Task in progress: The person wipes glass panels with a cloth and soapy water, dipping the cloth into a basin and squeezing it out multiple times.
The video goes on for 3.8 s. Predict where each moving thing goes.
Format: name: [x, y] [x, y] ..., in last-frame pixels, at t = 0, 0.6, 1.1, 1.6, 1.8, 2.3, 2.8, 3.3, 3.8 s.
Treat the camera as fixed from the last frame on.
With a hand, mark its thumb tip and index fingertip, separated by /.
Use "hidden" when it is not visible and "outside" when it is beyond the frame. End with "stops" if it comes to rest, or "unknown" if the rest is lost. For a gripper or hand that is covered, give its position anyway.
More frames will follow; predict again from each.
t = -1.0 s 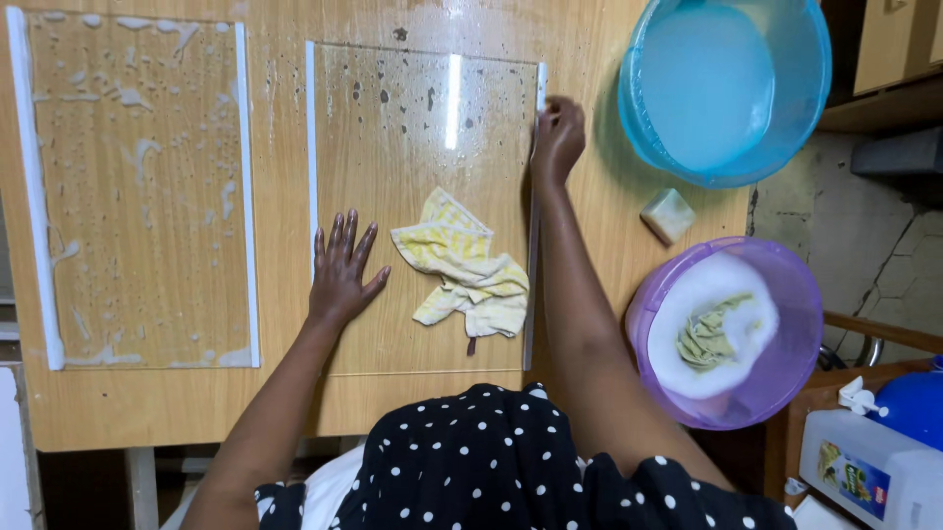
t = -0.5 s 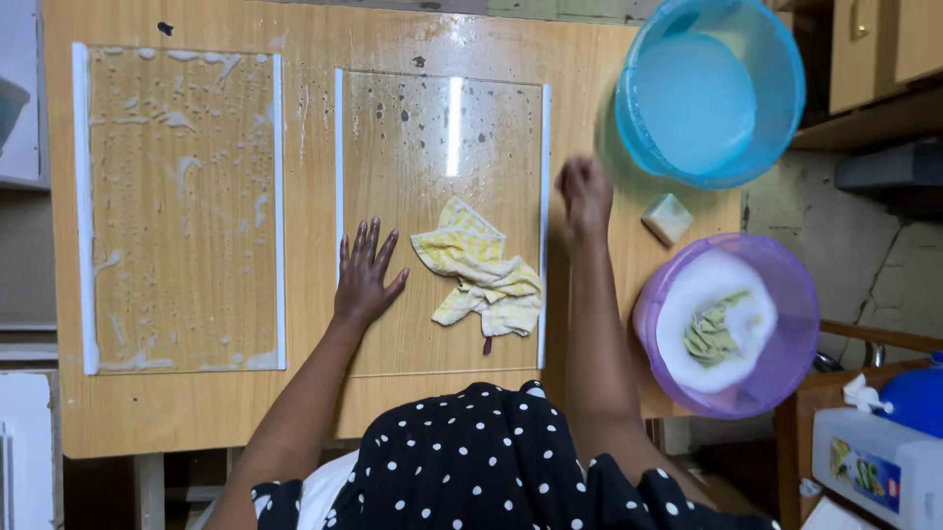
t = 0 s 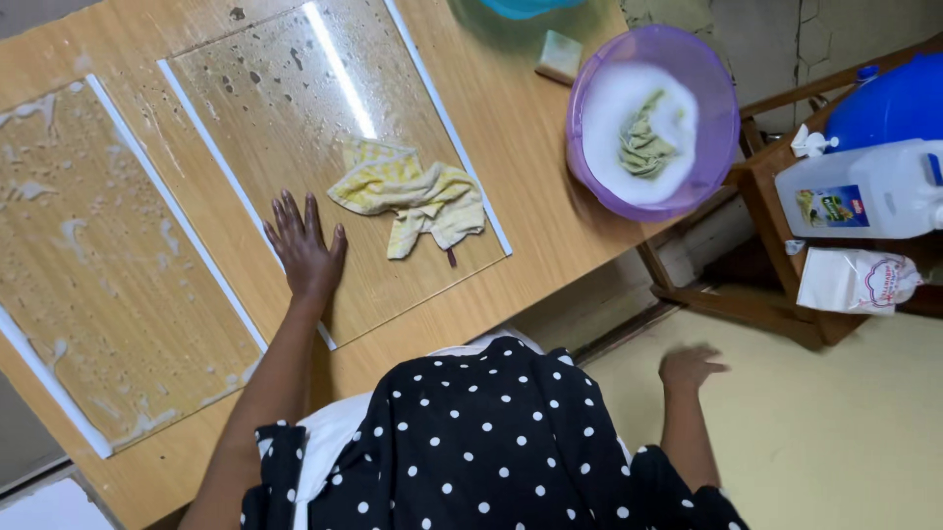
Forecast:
yellow and white cloth: [410, 196] [396, 194] [431, 130] [304, 32] [217, 65] [382, 274] [313, 264] [479, 274] [546, 201]
glass panel with white edge strips: [336, 162] [336, 162] [336, 162] [336, 162] [336, 162] [336, 162] [336, 162] [336, 162] [355, 173]
left hand: [339, 226]/[310, 195] [332, 227]/[304, 195] [328, 232]/[300, 198] [334, 240]/[298, 202] [333, 235]/[297, 199] [284, 270]/[265, 239] [279, 322]/[245, 301] [348, 295]/[298, 266] [328, 297]/[289, 295]
right hand: [672, 374]/[679, 364] [408, 224]/[386, 207] [424, 144]/[417, 113] [296, 47]/[271, 12] [198, 102]/[171, 66] [383, 301]/[371, 297] [315, 295]/[296, 261] [487, 289]/[467, 283] [496, 222]/[495, 213]

